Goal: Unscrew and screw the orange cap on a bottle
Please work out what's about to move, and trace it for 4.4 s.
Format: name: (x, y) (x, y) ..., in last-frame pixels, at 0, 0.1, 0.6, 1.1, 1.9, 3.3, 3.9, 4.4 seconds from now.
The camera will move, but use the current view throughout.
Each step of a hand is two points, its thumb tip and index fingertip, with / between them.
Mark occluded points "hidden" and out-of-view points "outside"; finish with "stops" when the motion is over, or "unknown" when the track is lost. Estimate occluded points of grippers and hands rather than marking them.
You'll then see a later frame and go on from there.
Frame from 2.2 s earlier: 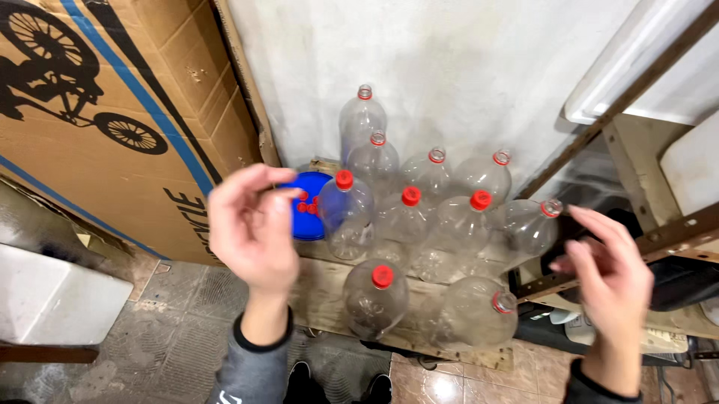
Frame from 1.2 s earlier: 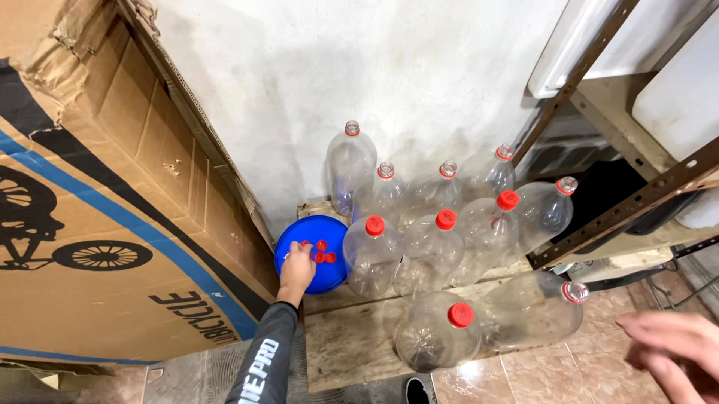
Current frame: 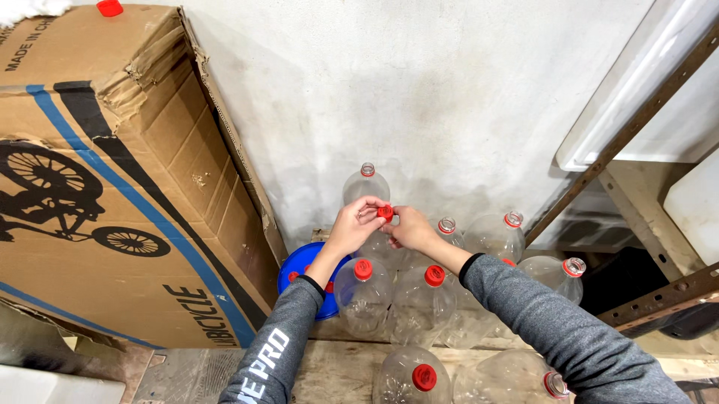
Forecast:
orange-red bottle cap: hidden hidden hidden hidden hidden hidden (326, 193) (368, 160)
left hand: (389, 221)/(384, 209) (385, 221)/(388, 204) (390, 222)/(384, 196) (389, 224)/(379, 191) (390, 226)/(381, 190) (303, 287)/(308, 277) (330, 202)/(330, 183) (378, 167)/(373, 150)
right hand: (381, 229)/(384, 218) (380, 229)/(384, 218) (380, 231)/(382, 223) (383, 231)/(383, 221) (383, 229)/(383, 220) (444, 379)/(439, 326) (311, 218)/(316, 200) (351, 193)/(384, 181)

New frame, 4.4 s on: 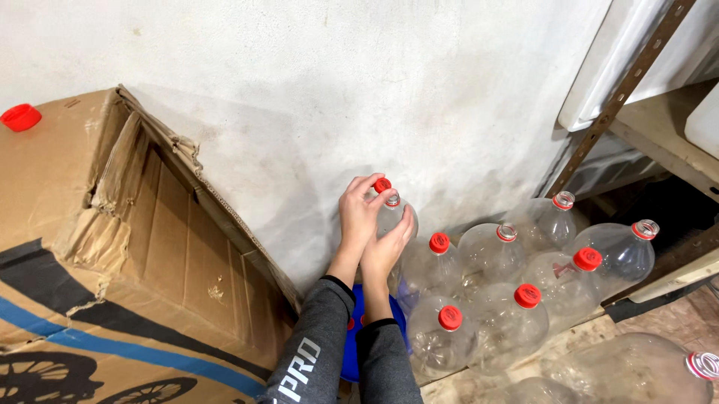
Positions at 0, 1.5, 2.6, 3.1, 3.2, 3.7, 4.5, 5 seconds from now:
orange-red bottle cap: (351, 323) (351, 323) (351, 323) (351, 323) (351, 323) (351, 323) (375, 309) (398, 296)
left hand: (396, 189)/(384, 172) (396, 201)/(394, 185) (393, 201)/(383, 171) (396, 202)/(381, 170) (388, 203)/(385, 170) (387, 213)/(367, 181) (352, 323)/(347, 310) (422, 308)/(402, 301)
right hand: (373, 226)/(407, 202) (378, 221)/(400, 199) (378, 217)/(399, 196) (379, 215)/(399, 195) (378, 216)/(399, 195) (379, 219)/(403, 197) (353, 347)/(354, 304) outside/(648, 380)

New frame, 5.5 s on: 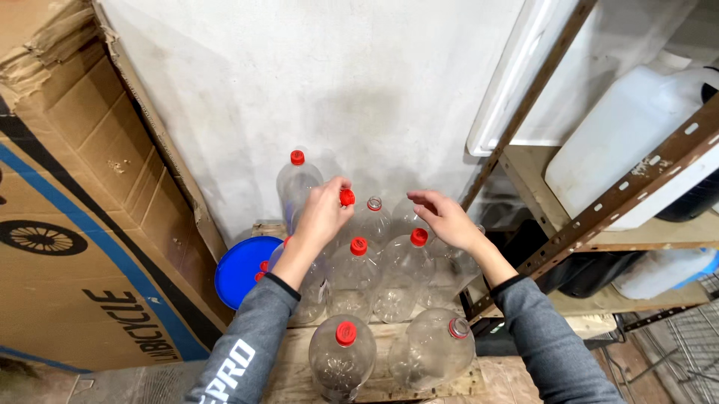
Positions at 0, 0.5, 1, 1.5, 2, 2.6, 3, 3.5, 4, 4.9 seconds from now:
orange-red bottle cap: (347, 198) (366, 200) (375, 203) stops
left hand: (353, 204)/(345, 183) (366, 212)/(370, 181) (383, 211)/(378, 195) (377, 211)/(375, 192) (380, 213)/(375, 194) (376, 210)/(373, 185) (376, 209)/(372, 182) (380, 211)/(372, 184) (379, 213)/(372, 183) (373, 204)/(359, 167)
right hand: (417, 207)/(410, 193) (383, 216)/(375, 198) (375, 220)/(366, 202) (371, 221)/(363, 204) (372, 223)/(364, 205) (371, 222)/(364, 206) (372, 222)/(364, 205) (373, 221)/(365, 205) (372, 222)/(364, 206) (378, 215)/(371, 192)

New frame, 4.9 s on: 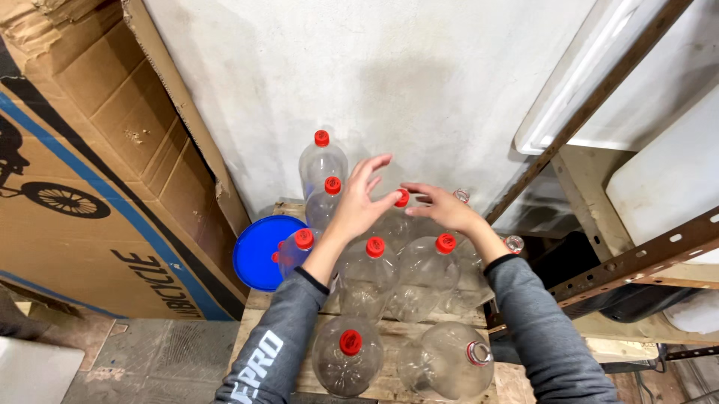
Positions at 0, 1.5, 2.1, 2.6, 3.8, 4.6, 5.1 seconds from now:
orange-red bottle cap: (275, 257) (213, 292) (467, 351) (468, 351) (470, 351) (480, 349) (480, 349)
left hand: (400, 201)/(389, 158) (227, 296)/(203, 297) (490, 378)/(482, 363) (487, 377)/(486, 366) (490, 375)/(466, 321) (187, 276)/(193, 270) (290, 268)/(298, 251)
right hand: (405, 212)/(400, 185) (575, 337)/(568, 310) (457, 391)/(461, 345) (458, 390)/(461, 348) (461, 387)/(461, 345) outside unknown

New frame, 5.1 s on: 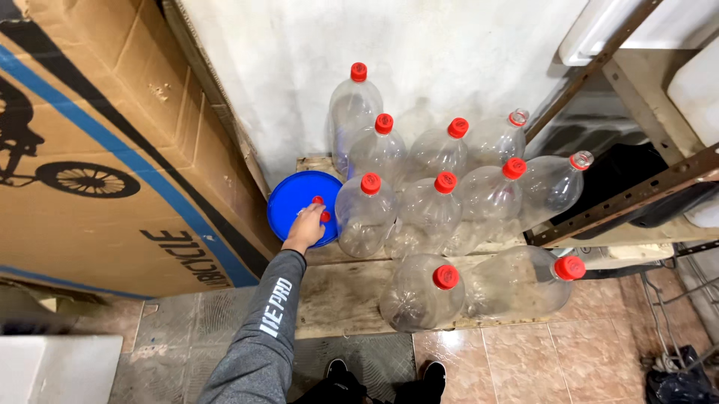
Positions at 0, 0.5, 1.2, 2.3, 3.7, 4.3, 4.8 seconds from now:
orange-red bottle cap: (318, 202) (285, 208) (588, 167) (569, 154) (576, 156) (584, 156) (584, 156)
left hand: (322, 225)/(326, 207) (300, 217)/(297, 200) (607, 183)/(599, 179) (581, 165)/(567, 156) (586, 166)/(583, 129) outside (323, 223)/(325, 213)

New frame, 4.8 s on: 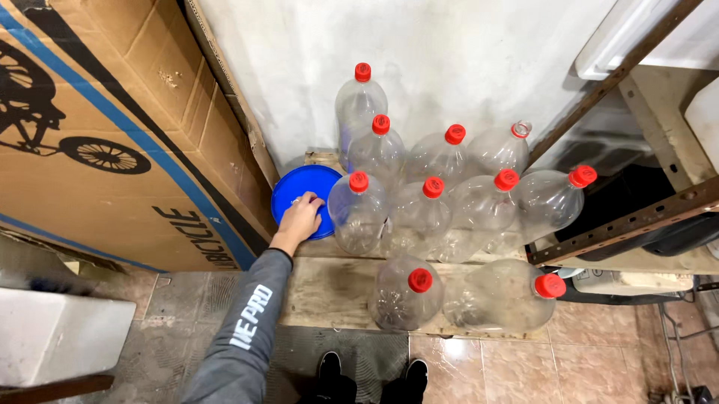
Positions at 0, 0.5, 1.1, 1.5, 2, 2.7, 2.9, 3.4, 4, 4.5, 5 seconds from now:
orange-red bottle cap: hidden hidden (497, 260) (532, 123) (509, 127) (515, 127) (515, 128) (519, 128) stops
left hand: (319, 216)/(323, 208) (322, 214)/(328, 206) (484, 254)/(485, 259) (527, 134)/(526, 130) (510, 135)/(513, 116) (522, 138)/(515, 122) (518, 139)/(516, 123) (518, 136)/(530, 110) (523, 139)/(528, 117) (523, 134)/(529, 112) (539, 128)/(566, 87)

